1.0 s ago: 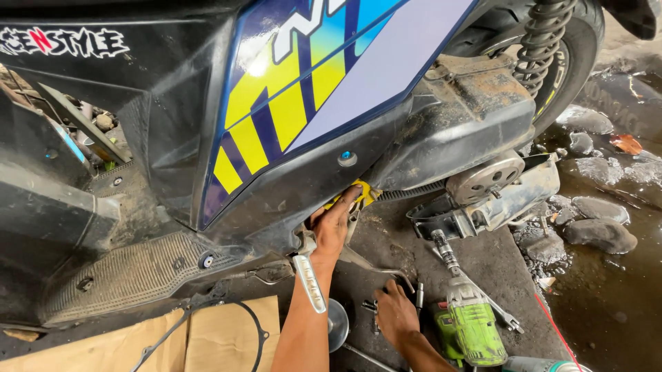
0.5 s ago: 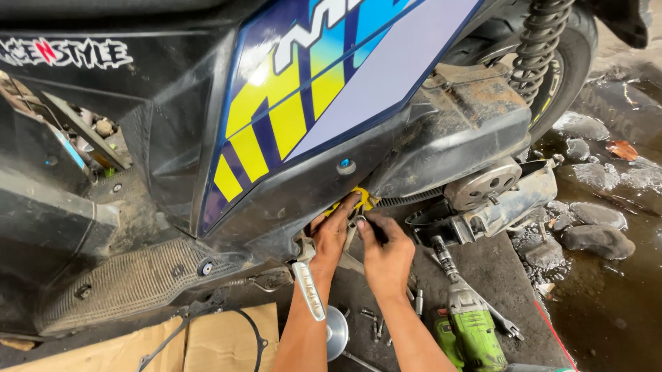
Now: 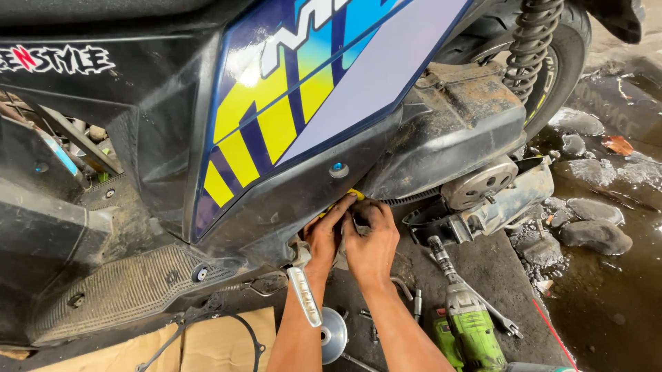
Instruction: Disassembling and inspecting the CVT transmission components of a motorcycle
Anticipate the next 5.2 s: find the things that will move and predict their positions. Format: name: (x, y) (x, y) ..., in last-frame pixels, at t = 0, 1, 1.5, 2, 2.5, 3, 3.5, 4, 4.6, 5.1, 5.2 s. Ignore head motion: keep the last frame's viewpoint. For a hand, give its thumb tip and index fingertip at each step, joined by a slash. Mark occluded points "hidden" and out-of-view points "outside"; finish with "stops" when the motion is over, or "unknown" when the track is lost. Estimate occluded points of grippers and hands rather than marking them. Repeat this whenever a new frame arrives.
green impact wrench: (469, 320) (469, 320) (469, 320) (469, 320) (469, 320) (469, 320) (469, 320) (469, 320) (469, 320) (462, 308) (463, 308)
spray can with red straw: (538, 368) (538, 368) (538, 368) (538, 368) (538, 368) (538, 368) (538, 368) (538, 368) (538, 368) outside outside
small metal nut: (354, 216) (352, 207) hidden hidden hidden hidden hidden hidden (348, 206) stops
left hand: (361, 200)/(350, 188) (354, 199)/(356, 185) (355, 202)/(356, 189) (355, 200)/(354, 185) (349, 203)/(356, 190) (343, 205)/(354, 193) (347, 205)/(357, 193) (347, 208)/(355, 193) (343, 207)/(353, 193) stops
right hand: (345, 212)/(352, 210) (346, 208)/(358, 204) (349, 206)/(355, 206) (351, 206)/(356, 206) (352, 204)/(356, 207) (355, 204)/(352, 217) (361, 213)/(356, 214) (350, 217)/(357, 215) (351, 223)/(352, 245) (447, 369)/(488, 341) (440, 360)/(474, 324)

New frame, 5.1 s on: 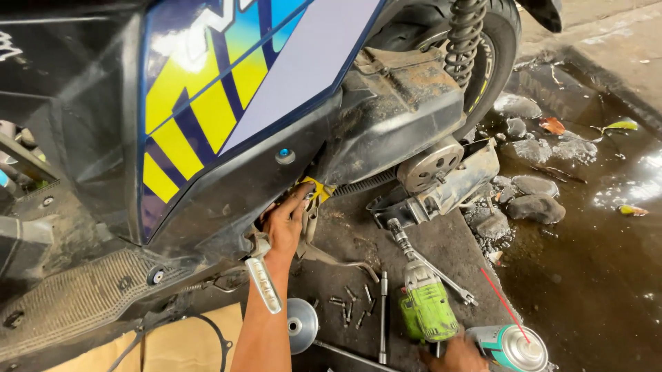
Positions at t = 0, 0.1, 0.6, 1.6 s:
green impact wrench: (424, 291) (424, 291) (420, 288) (336, 274)
spray can with red straw: (505, 346) (519, 345) (501, 313) (501, 313)
right hand: (413, 350)/(448, 319) (406, 342)/(434, 305) (407, 308)/(400, 296) (342, 298)/(343, 296)

